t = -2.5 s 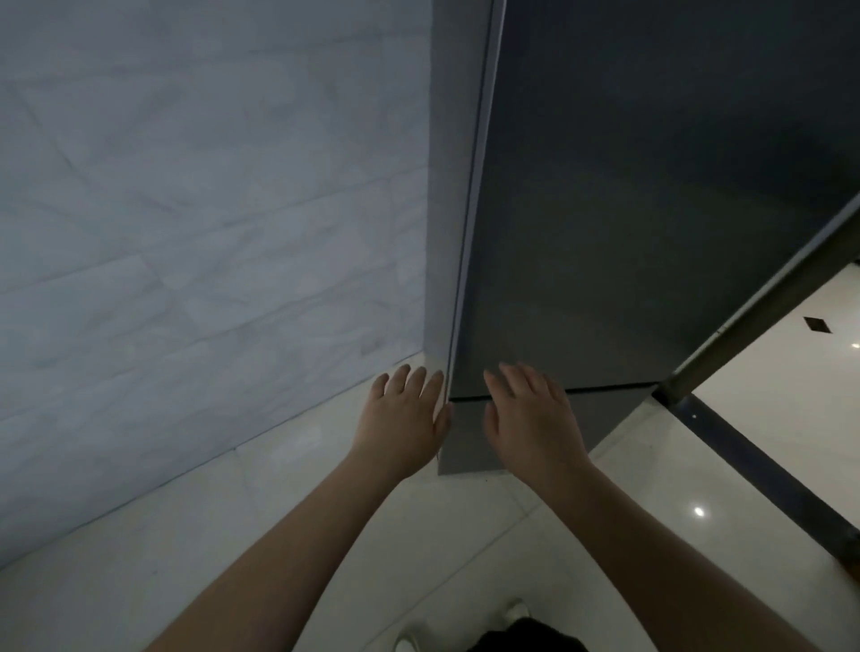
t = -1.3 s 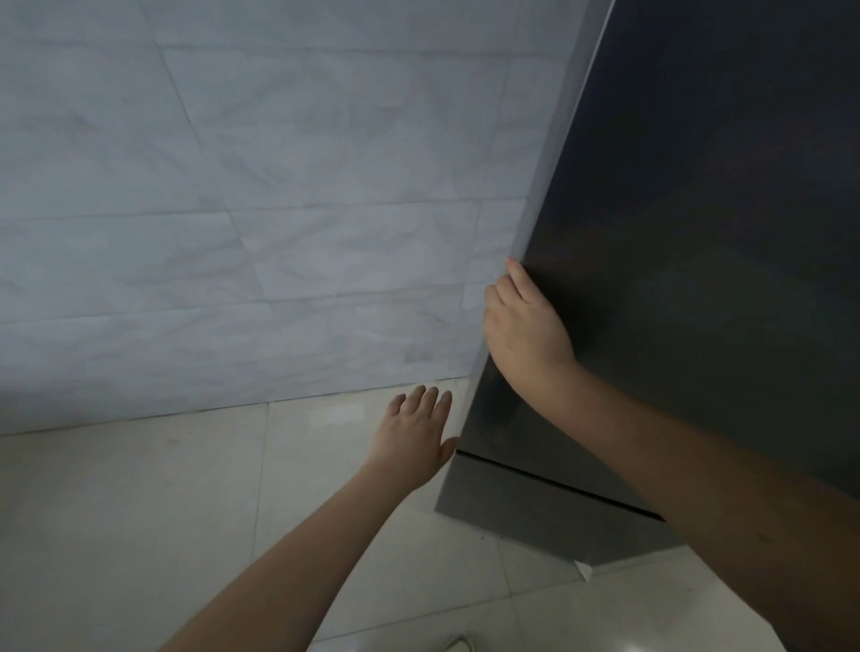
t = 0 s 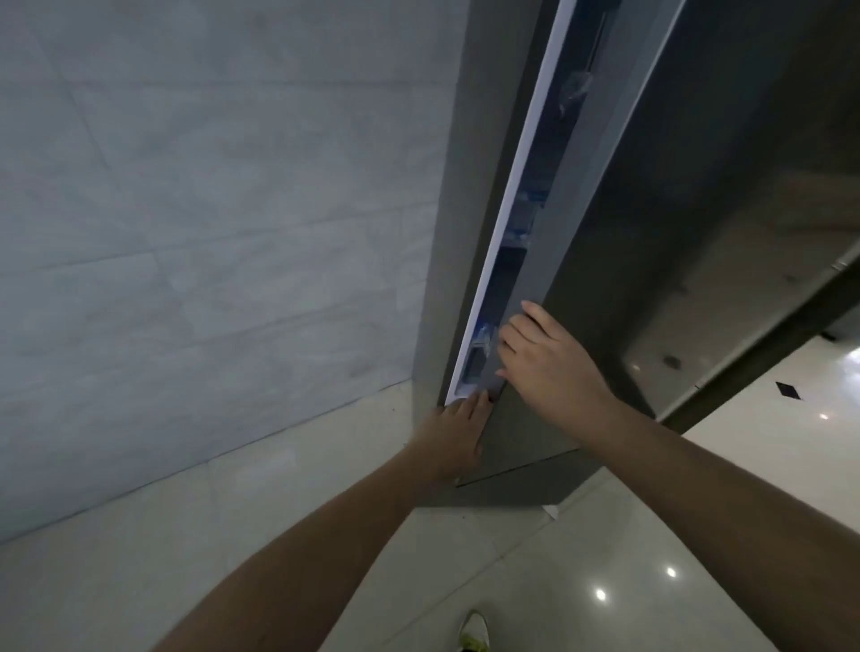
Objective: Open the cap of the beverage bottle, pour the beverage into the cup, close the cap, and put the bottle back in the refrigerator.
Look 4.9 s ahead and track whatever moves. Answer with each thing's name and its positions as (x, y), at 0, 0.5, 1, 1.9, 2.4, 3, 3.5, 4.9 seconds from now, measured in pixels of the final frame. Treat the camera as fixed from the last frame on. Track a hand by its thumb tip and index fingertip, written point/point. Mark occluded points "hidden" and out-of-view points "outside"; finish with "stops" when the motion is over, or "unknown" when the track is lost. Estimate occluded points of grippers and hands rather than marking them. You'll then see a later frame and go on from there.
grey upper refrigerator door: (658, 215) (736, 259) (792, 313) (836, 354) outside outside stops
left hand: (481, 441)/(483, 387) (521, 517)/(552, 477) (630, 558)/(669, 499) outside outside outside outside unknown
right hand: (516, 367)/(516, 346) (596, 481)/(596, 462) (710, 591)/(712, 550) outside outside outside outside unknown

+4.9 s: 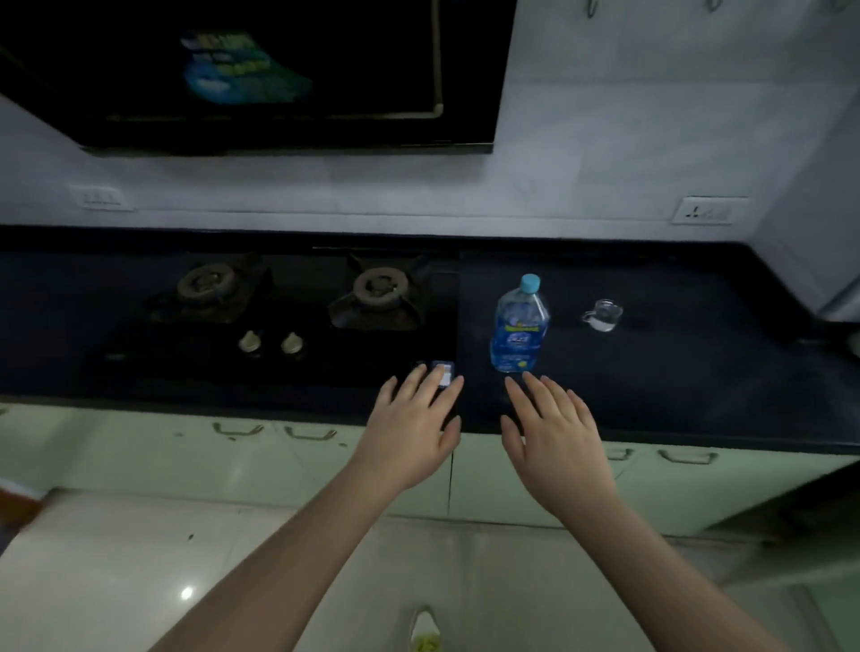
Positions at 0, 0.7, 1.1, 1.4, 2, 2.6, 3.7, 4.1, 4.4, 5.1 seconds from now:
blue beverage bottle: (520, 329) (520, 329) (520, 329) (520, 329) (538, 318) (513, 312) (257, 568) outside outside hidden
left hand: (456, 418)/(453, 381) (519, 344)/(516, 318) (520, 335)/(489, 314) (532, 323)/(498, 284) (558, 318)/(540, 282) (544, 295)/(511, 258) (284, 592)/(171, 573) outside unknown
right hand: (507, 418)/(516, 389) (538, 357)/(546, 345) (552, 348)/(554, 337) (546, 350)/(545, 331) (554, 337)/(545, 341) (548, 316)/(529, 326) (322, 565)/(299, 583) outside outside unknown

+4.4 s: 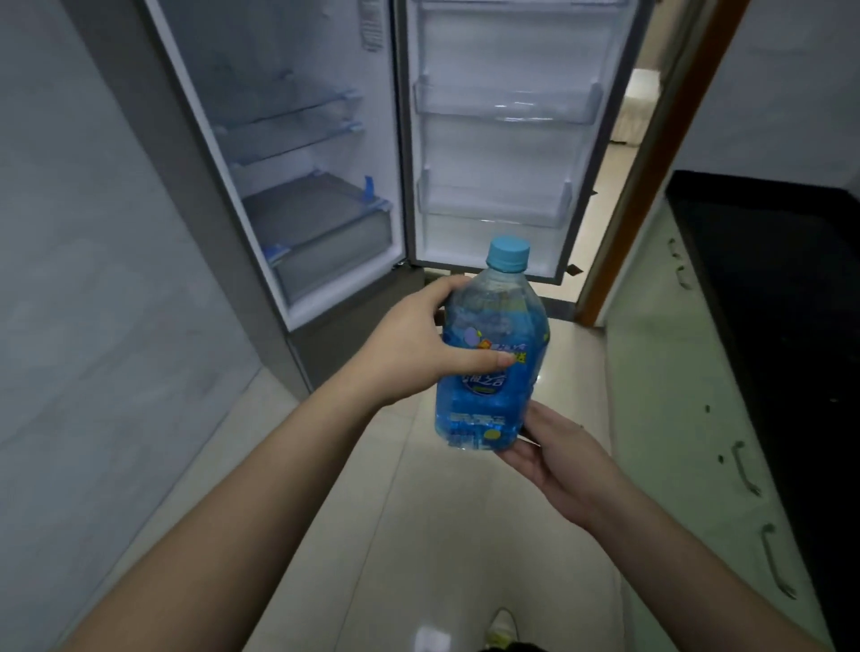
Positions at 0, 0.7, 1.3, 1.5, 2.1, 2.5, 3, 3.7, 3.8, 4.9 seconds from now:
blue beverage bottle: (492, 352) (447, 143) (325, 18) outside outside (302, 5) (271, 33) (253, 45) stops
left hand: (508, 359)/(490, 289) (469, 116)/(440, 72) outside outside outside outside (280, 20)/outside (257, 36)/(238, 19) (260, 39)/(241, 18) (256, 56)/(222, 43)
right hand: (515, 399)/(491, 394) (477, 196)/(455, 199) (368, 77)/(353, 89) (346, 54)/(334, 68) (338, 21)/(328, 32) (326, 42)/(317, 46) (292, 54)/(283, 60) (283, 55)/(271, 62) (282, 56)/(271, 67) (280, 65)/(280, 85)

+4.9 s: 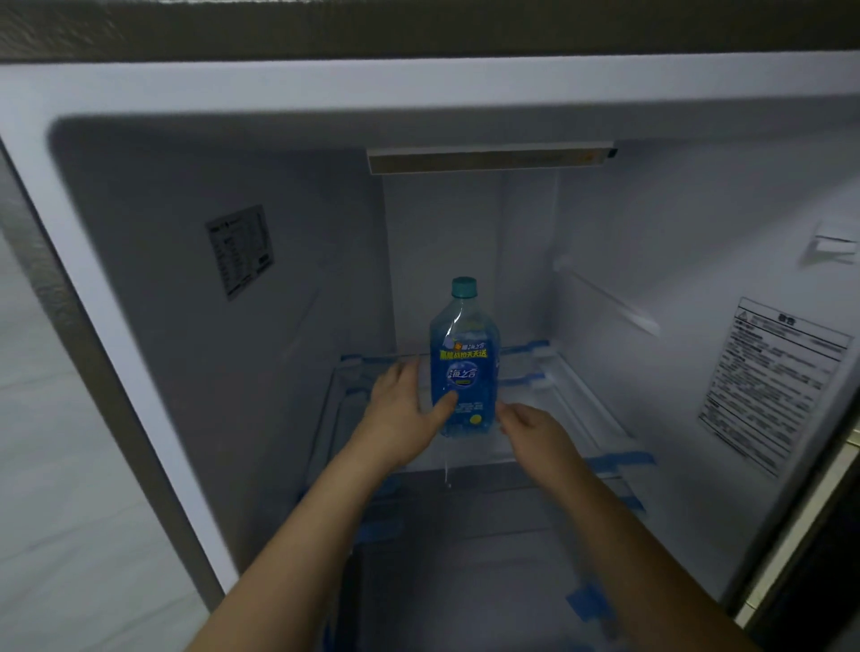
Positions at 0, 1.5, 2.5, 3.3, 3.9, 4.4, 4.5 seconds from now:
grey upper refrigerator door: outside outside outside outside outside (783, 452) (787, 462)
left hand: (454, 392)/(417, 351) outside/(507, 616) unknown
right hand: (499, 399)/(491, 419) outside unknown

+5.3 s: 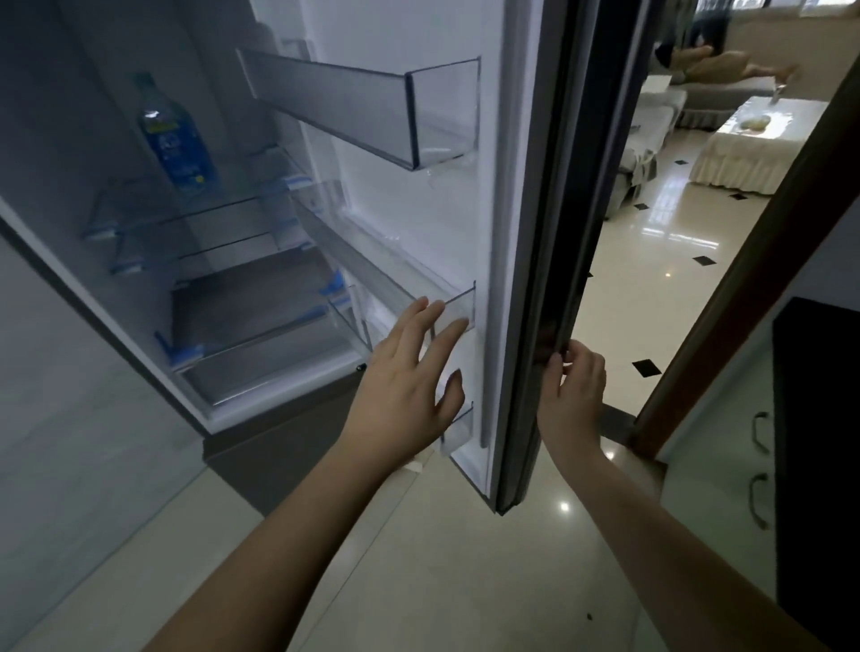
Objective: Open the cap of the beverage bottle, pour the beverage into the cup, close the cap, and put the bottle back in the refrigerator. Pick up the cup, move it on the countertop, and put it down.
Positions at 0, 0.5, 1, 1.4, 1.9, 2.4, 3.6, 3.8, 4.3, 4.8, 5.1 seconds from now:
grey upper refrigerator door: (437, 215) (369, 237) (206, 230) (202, 188) (173, 162) (158, 161) (171, 157) stops
left hand: (452, 373)/(455, 321) (292, 404)/(261, 332) (208, 413)/(143, 326) (144, 359)/(63, 303) (94, 334)/(7, 277) (73, 303)/outside (66, 262)/(35, 223) (79, 273)/(55, 236) (107, 288)/(83, 264) (128, 318)/(98, 297) (118, 345)/(74, 325)
right hand: (555, 358)/(559, 346) (389, 436)/(398, 417) (247, 455)/(257, 443) (166, 448)/(189, 432) (84, 225)/(50, 163) (71, 237)/(14, 161) (97, 215)/(59, 168) (119, 210)/(88, 186) (150, 238)/(148, 223) (168, 282)/(180, 270) (145, 305)/(157, 290)

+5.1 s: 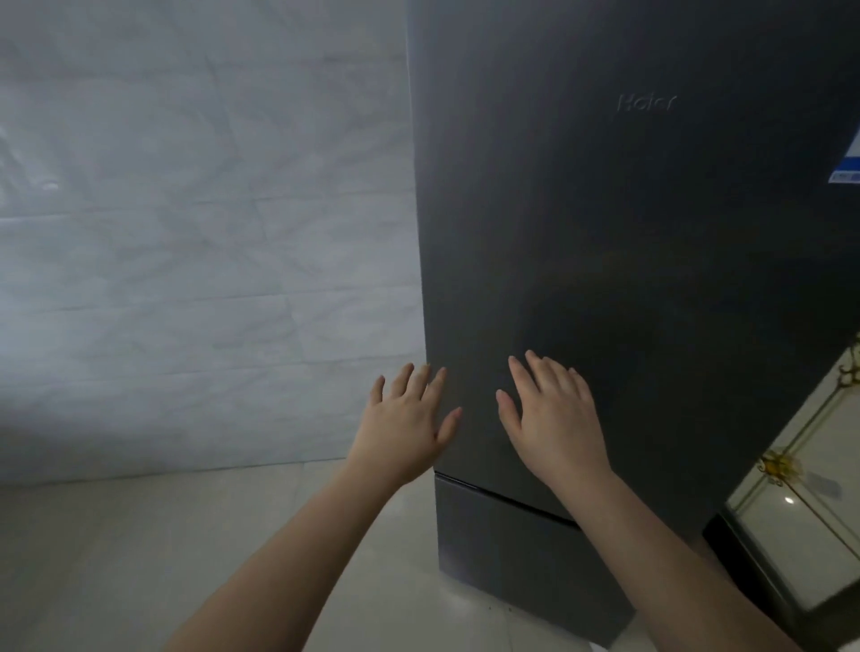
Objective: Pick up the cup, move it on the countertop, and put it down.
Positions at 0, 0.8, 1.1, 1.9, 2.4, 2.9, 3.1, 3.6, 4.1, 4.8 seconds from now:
left hand: (460, 408)/(441, 363) (61, 563)/(73, 490) outside unknown
right hand: (503, 390)/(517, 367) (140, 519)/(191, 464) outside outside unknown

